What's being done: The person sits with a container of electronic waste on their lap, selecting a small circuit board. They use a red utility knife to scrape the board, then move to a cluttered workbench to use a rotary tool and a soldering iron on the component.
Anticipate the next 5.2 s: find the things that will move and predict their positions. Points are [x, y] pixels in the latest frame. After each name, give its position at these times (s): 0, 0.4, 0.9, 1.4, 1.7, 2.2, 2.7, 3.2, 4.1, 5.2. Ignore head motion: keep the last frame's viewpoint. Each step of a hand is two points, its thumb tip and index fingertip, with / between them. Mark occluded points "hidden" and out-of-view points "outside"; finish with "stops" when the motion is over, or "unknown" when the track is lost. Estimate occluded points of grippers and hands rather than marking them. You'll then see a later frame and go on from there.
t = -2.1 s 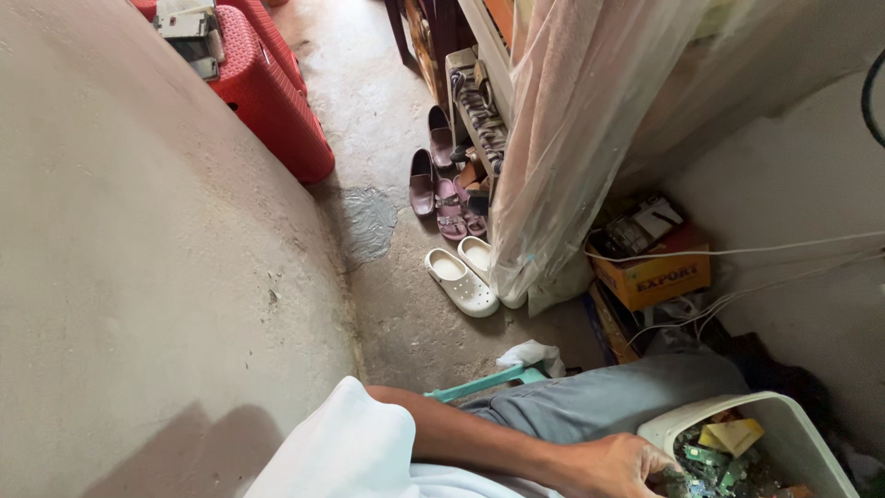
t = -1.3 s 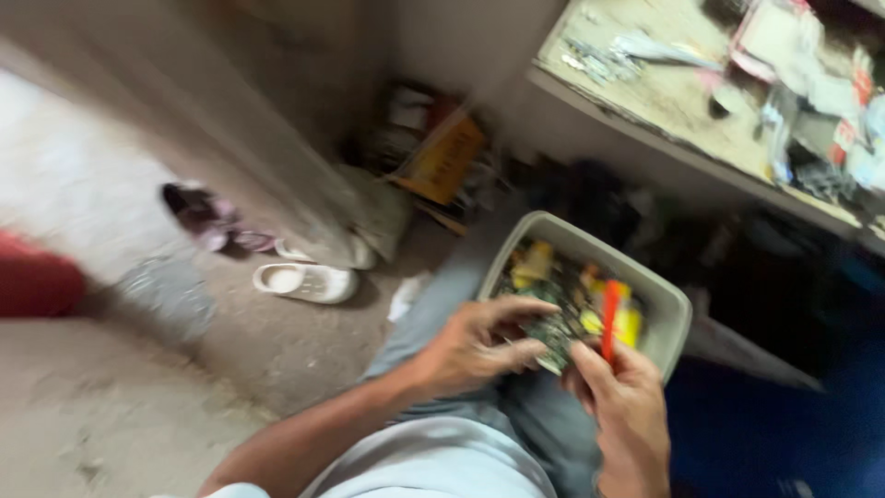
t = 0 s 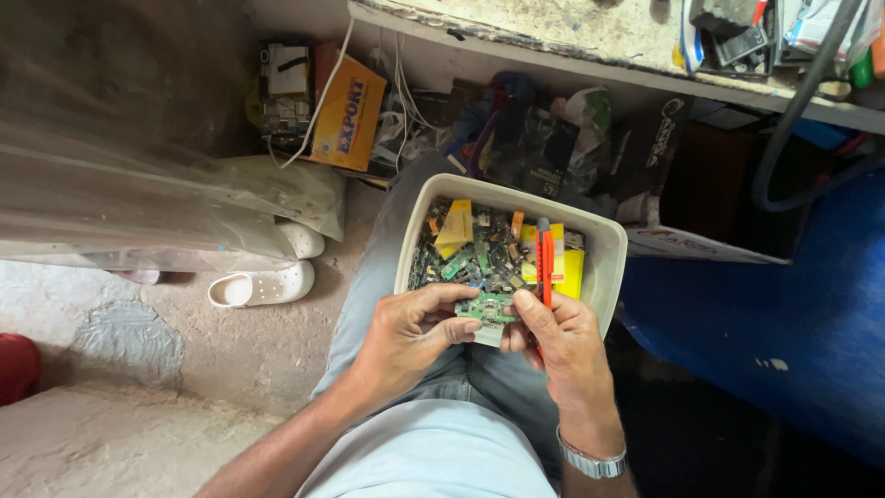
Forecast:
red utility knife: [545, 267] [547, 268] [548, 268] [545, 269] [565, 283] [555, 286] [556, 286] [560, 287] [560, 284] [558, 277]
left hand: [472, 325]/[477, 294] [471, 325]/[474, 296] [471, 328]/[474, 298] [472, 328]/[474, 293] [470, 325]/[473, 293] [469, 321]/[471, 291] [468, 321]/[471, 293] [468, 323]/[472, 294] [468, 321]/[470, 293] [456, 288]/[466, 314]
right hand: [526, 296]/[508, 312] [527, 294]/[507, 311] [528, 295]/[507, 312] [526, 295]/[506, 312] [553, 287]/[517, 299] [518, 324]/[514, 301] [519, 322]/[516, 306] [519, 322]/[519, 317] [514, 324]/[520, 311] [534, 310]/[517, 302]

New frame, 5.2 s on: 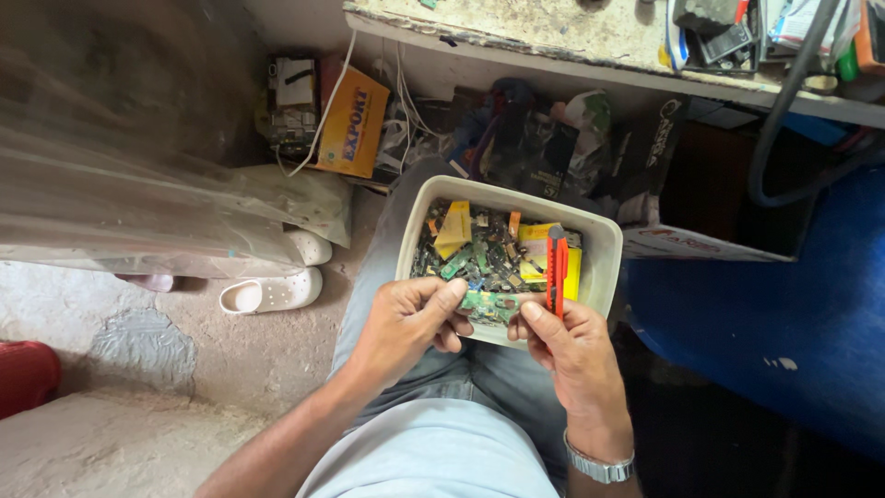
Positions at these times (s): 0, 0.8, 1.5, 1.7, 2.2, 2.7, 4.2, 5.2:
left hand: [455, 288]/[465, 313] [455, 288]/[468, 315] [449, 284]/[471, 311] [447, 282]/[470, 310] [451, 285]/[471, 311] [447, 283]/[470, 310] [468, 315]/[469, 287] [468, 318]/[469, 290]

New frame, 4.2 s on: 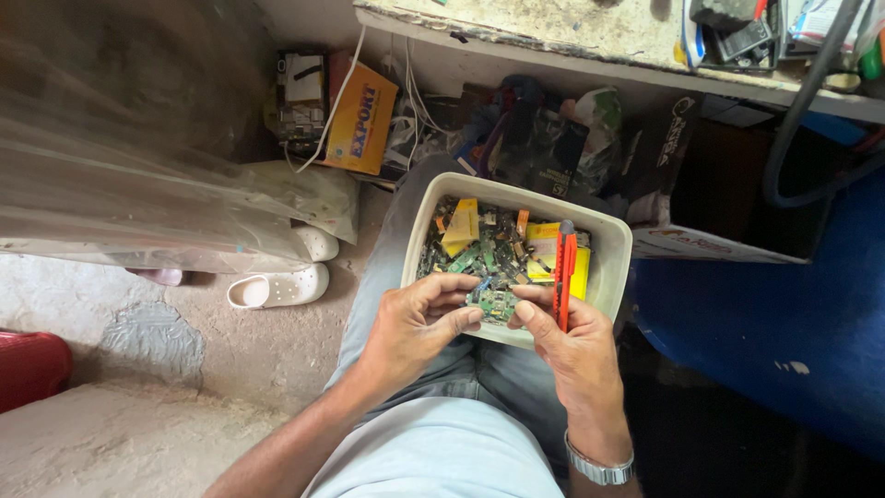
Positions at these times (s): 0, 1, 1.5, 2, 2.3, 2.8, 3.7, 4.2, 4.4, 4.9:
red utility knife: [564, 278] [566, 277] [568, 277] [573, 276] [568, 273] [567, 274] [578, 273] [606, 333] [598, 332] [602, 343]
right hand: [525, 308]/[520, 291] [536, 302]/[520, 293] [538, 302]/[521, 295] [551, 293]/[523, 289] [542, 296]/[519, 294] [538, 298]/[520, 294] [551, 294]/[529, 291] [552, 315]/[541, 297] [540, 314]/[533, 297] [538, 320]/[536, 301]

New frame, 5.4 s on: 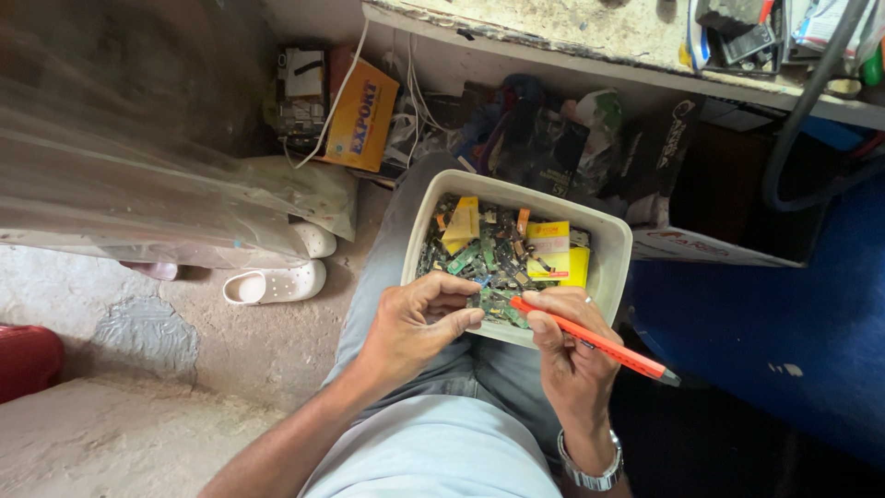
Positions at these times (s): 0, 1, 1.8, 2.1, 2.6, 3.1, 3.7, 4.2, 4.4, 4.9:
red utility knife: [593, 340] [519, 306] [569, 295] [651, 318] [539, 317] [559, 296] [540, 297] [560, 283] stops
small green circuit board: [501, 306] [492, 312] [498, 309] [498, 314] [498, 313] [496, 320] [500, 322] [503, 336] stops
left hand: [476, 316]/[473, 291] [476, 319]/[483, 292] [477, 319]/[490, 289] [476, 314]/[486, 287] [481, 322]/[493, 293] [482, 327]/[495, 296] [486, 325]/[499, 293] [489, 327]/[512, 300] stops
right hand: [530, 316]/[532, 296] [500, 318]/[506, 297] [521, 305]/[516, 308] [588, 322]/[572, 325] [504, 328]/[512, 311] [510, 327]/[510, 318] [511, 314]/[511, 318] [520, 319]/[518, 332] stops

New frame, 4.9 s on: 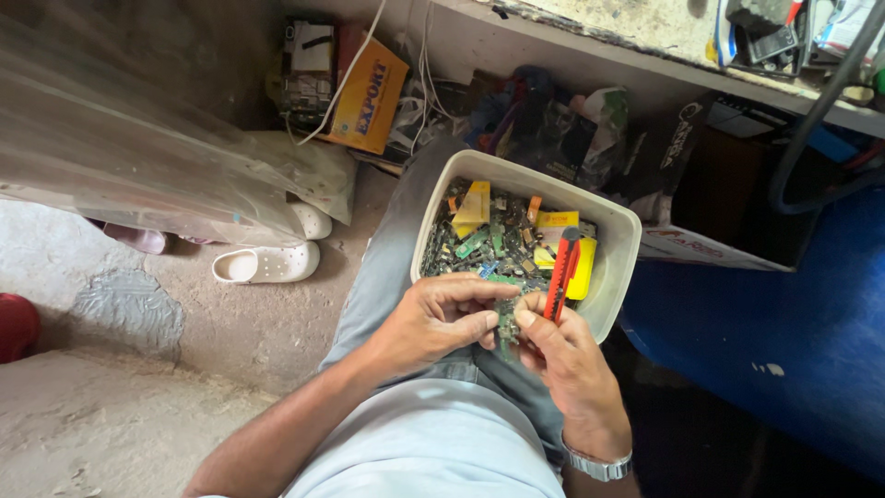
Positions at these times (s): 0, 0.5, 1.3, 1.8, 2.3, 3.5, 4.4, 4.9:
red utility knife: [561, 278] [567, 278] [676, 370] [596, 308] [593, 310] [672, 295] [527, 260] [566, 276]
small green circuit board: [506, 328] [505, 332] [511, 316] [510, 302] [510, 300] [384, 248] [427, 270] hidden
left hand: [494, 318]/[517, 293] [493, 320]/[515, 296] [487, 321]/[497, 301] [476, 310]/[486, 302] [471, 308]/[482, 295] [370, 259]/[373, 232] [412, 281]/[417, 255] [486, 308]/[488, 279]
right hand: [524, 310]/[519, 326] [528, 314]/[523, 332] [637, 388]/[600, 358] [539, 321]/[530, 303] [538, 320]/[532, 295] [637, 298]/[634, 291] [530, 282]/[545, 277] [546, 305]/[536, 289]

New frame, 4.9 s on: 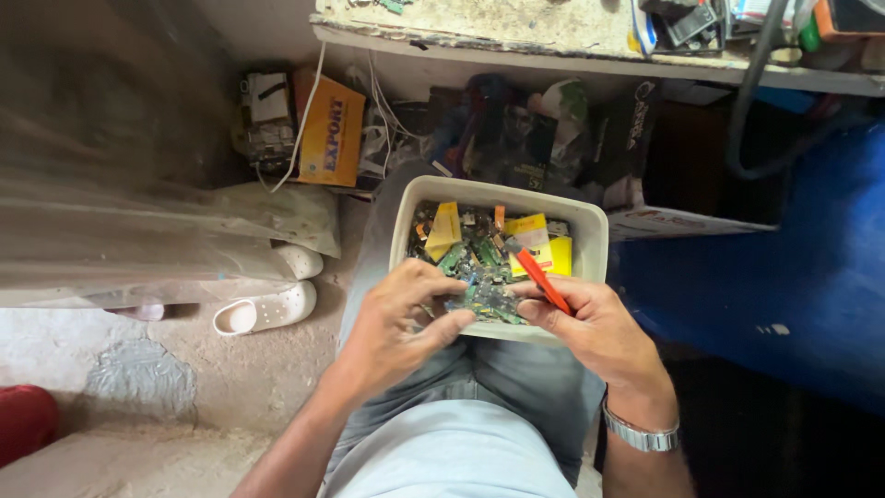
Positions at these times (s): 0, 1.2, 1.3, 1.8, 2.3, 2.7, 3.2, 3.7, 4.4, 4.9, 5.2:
red utility knife: [539, 278] [545, 270] [547, 270] [550, 269] [548, 271] [548, 273] [581, 272] [517, 270] [443, 289] [441, 304] [463, 295]
small green circuit board: hidden hidden hidden hidden hidden hidden [365, 259] [365, 267] [325, 270] [336, 271] [336, 271]
small black circuit board: [488, 300] [493, 294] [492, 294] [491, 295] [492, 295] [492, 296] [554, 292] hidden hidden hidden hidden
left hand: [462, 323]/[460, 294] [469, 314]/[469, 279] [470, 314]/[470, 278] [469, 314]/[467, 279] [469, 313]/[469, 281] [471, 314]/[470, 281] [365, 273]/[358, 243] [365, 279]/[358, 253] [326, 281]/[317, 257] [337, 282]/[329, 258] [335, 283]/[329, 258]
right hand: [524, 310]/[514, 295] [517, 312]/[513, 278] [517, 310]/[513, 277] [520, 310]/[515, 280] [521, 309]/[515, 282] [521, 312]/[516, 285] [553, 304]/[557, 276] [532, 290]/[535, 275] [463, 293]/[446, 273] [455, 314]/[446, 297] [484, 304]/[480, 289]

